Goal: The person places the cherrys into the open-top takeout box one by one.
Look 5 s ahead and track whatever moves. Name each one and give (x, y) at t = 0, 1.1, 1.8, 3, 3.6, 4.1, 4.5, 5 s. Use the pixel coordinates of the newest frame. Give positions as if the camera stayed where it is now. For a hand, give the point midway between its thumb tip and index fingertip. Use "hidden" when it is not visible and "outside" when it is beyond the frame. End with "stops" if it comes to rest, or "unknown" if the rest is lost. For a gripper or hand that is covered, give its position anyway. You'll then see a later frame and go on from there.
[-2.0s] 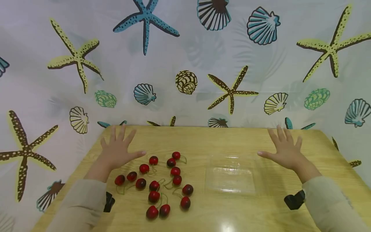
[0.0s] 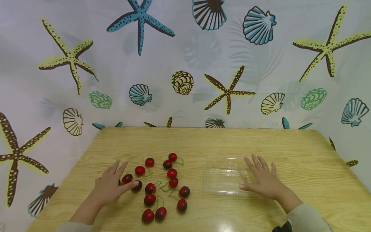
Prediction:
left hand: (128, 165) (117, 172) (112, 178) (111, 182) (111, 183) (113, 182) (113, 180) (112, 176)

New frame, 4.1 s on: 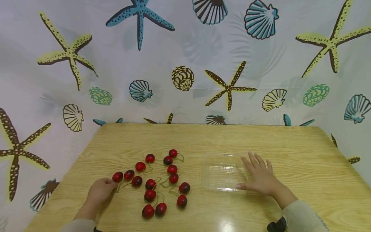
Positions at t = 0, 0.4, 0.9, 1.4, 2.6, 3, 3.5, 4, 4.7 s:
pair of red cherries: (123, 176) (124, 175) (123, 172) (124, 169) (142, 157) (154, 156) (171, 153) (184, 155) (200, 157)
left hand: (113, 178) (113, 176) (113, 172) (115, 167) (129, 157) (140, 157) (155, 155) (166, 155) (181, 156)

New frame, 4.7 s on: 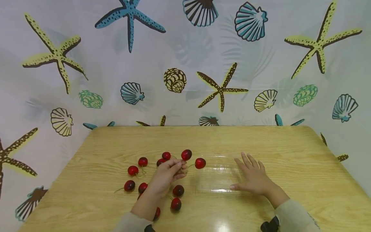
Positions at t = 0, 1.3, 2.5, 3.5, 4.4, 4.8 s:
pair of red cherries: (193, 159) (216, 165) (228, 167) (236, 172) stops
left hand: (175, 159) (195, 163) (207, 163) (214, 167) stops

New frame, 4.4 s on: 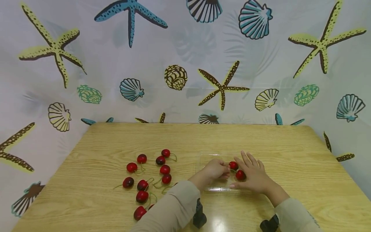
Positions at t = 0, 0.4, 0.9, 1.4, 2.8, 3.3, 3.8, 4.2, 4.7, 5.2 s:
left hand: (216, 164) (216, 164) (213, 162) (207, 159) (173, 159) (164, 160) (156, 163) (152, 164) (145, 167) (138, 169)

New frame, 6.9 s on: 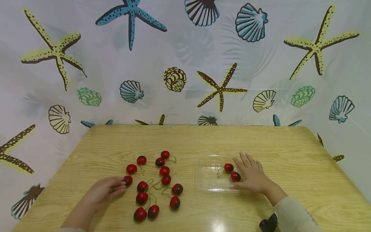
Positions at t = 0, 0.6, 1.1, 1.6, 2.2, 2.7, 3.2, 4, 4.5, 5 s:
single red cherry: (127, 181) (127, 181) (127, 181) (127, 181) (127, 181) (127, 181) (126, 183) (127, 182) (129, 174) (137, 168)
left hand: (120, 173) (115, 169) (116, 165) (118, 163) (122, 163) (123, 166) (123, 167) (121, 164) (119, 161) (124, 155)

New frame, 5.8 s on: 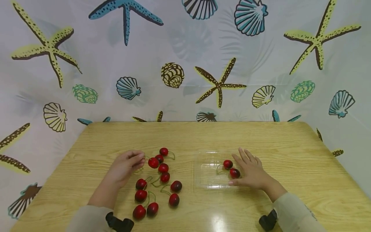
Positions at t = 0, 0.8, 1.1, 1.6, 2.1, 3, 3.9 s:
single red cherry: (154, 162) (173, 160) (180, 161) (193, 164) (202, 166) (214, 168) (221, 169)
left hand: (140, 150) (157, 148) (163, 148) (175, 150) (183, 151) (195, 153) (203, 155)

